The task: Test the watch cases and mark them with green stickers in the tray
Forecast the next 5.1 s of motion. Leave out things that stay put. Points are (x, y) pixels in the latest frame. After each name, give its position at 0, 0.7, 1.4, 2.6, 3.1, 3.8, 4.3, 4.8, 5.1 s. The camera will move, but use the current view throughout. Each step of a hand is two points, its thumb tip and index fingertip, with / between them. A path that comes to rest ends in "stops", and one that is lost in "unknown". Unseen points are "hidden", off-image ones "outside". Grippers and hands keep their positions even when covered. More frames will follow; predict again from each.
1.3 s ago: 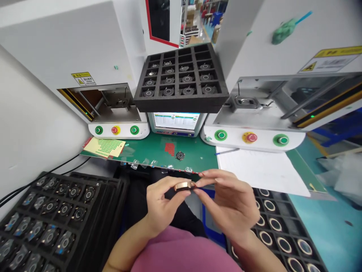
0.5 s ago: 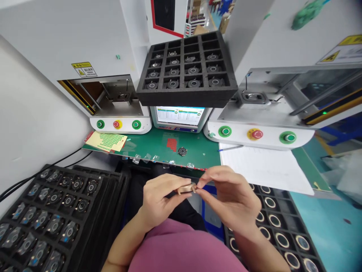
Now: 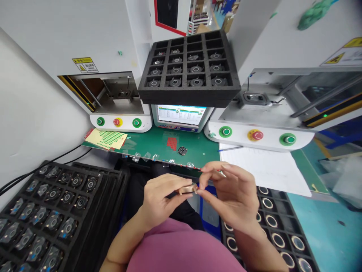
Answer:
rose-gold watch case with black back: (188, 190) (184, 188) (166, 169) (157, 179) (162, 181) (161, 181) (168, 179) (171, 182) (170, 182)
clear protective film: hidden hidden hidden hidden hidden (188, 175) (176, 189) (174, 186) (173, 185)
left hand: (193, 194)/(196, 186) (189, 191)/(191, 183) (168, 170)/(169, 165) (160, 178)/(159, 177) (166, 180)/(166, 180) (164, 177)/(165, 180) (170, 179)/(174, 178) (170, 183)/(177, 178) (172, 182)/(177, 180)
right hand: (201, 189)/(224, 167) (198, 189)/(216, 176) (193, 191)/(209, 181) (191, 164)/(181, 156) (194, 166)/(188, 155) (190, 172)/(186, 162) (180, 189)/(188, 167) (179, 185)/(185, 163) (179, 181)/(186, 163)

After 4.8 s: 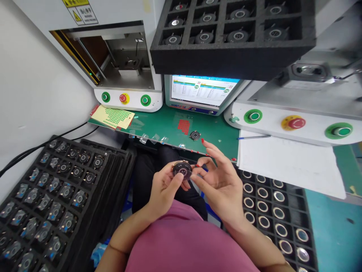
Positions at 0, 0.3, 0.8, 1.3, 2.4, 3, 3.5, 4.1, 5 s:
rose-gold watch case with black back: (182, 170) (182, 170) (207, 174) (326, 226) hidden hidden hidden hidden hidden
rose-gold watch case with black back: (195, 135) (195, 135) (195, 135) (195, 135) (194, 133) (183, 130) (146, 166) (159, 162) (173, 166)
clear protective film with blue tab: hidden hidden hidden hidden hidden hidden (180, 144) (173, 153) (175, 170)
left hand: (183, 171)/(189, 166) (183, 170)/(189, 168) (206, 173)/(196, 170) (200, 174)/(193, 168) (198, 132)/(194, 128) (189, 130)/(186, 130) (152, 163)/(150, 166) (160, 162)/(160, 161) (165, 162)/(180, 160)
right hand: (193, 174)/(206, 151) (193, 170)/(206, 150) (216, 178)/(221, 149) (330, 213)/(342, 217) (322, 204)/outside (214, 149)/(216, 144) (179, 147)/(174, 139) (178, 149)/(185, 138) (181, 169)/(192, 152)

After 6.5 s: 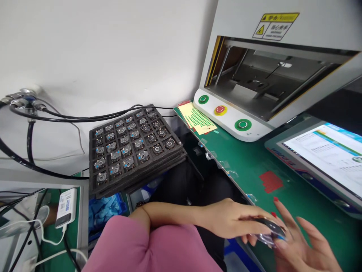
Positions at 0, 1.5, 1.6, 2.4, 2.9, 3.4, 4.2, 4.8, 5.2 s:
left hand: (269, 233)/(284, 225) (268, 238)/(279, 212) (269, 235)/(272, 204) (255, 233)/(233, 226) (251, 229)/(232, 226) (253, 231)/(232, 227) (239, 221)/(227, 221) (219, 211)/(218, 210) (166, 141)/(167, 141)
right hand: (269, 233)/(297, 220) (278, 240)/(315, 232) (281, 243)/(319, 231) unknown

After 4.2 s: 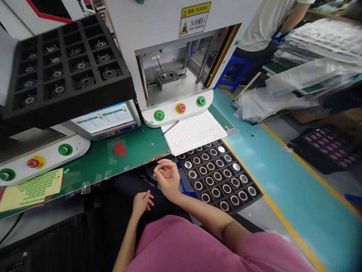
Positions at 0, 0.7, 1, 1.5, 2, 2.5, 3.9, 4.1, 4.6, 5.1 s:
rose-gold watch case with black back: outside outside outside outside (62, 265) (88, 256) (104, 231) (103, 232) (104, 232) (106, 230)
left hand: (151, 190)/(152, 198) (126, 230)/(128, 228) outside outside (53, 271)/outside (80, 269)/(81, 265) (84, 233)/(101, 216) (83, 235)/(101, 218) (82, 239)/(101, 216) (84, 237)/(105, 213)

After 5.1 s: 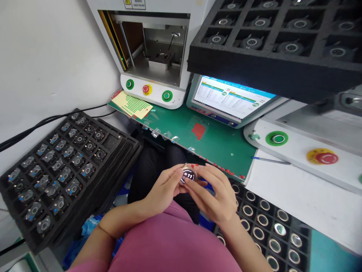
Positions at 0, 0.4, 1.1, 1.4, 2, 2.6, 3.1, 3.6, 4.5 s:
rose-gold watch case with black back: (188, 176) (179, 169) (203, 177) (202, 176) (199, 179) (198, 189) (189, 188) (201, 178) (216, 180)
left hand: (187, 168)/(199, 166) (186, 167)/(188, 162) (193, 164)/(196, 157) (198, 178)/(201, 174) (201, 182)/(198, 180) (198, 193)/(200, 189) (190, 195)/(194, 186) (195, 182)/(205, 171) (202, 190)/(219, 174)
right hand: (190, 183)/(185, 182) (178, 184)/(177, 176) (205, 177)/(198, 173) (207, 178)/(202, 174) (201, 182)/(204, 177) (204, 189)/(196, 186) (215, 177)/(231, 174) (218, 187)/(240, 174) (223, 187)/(243, 174)

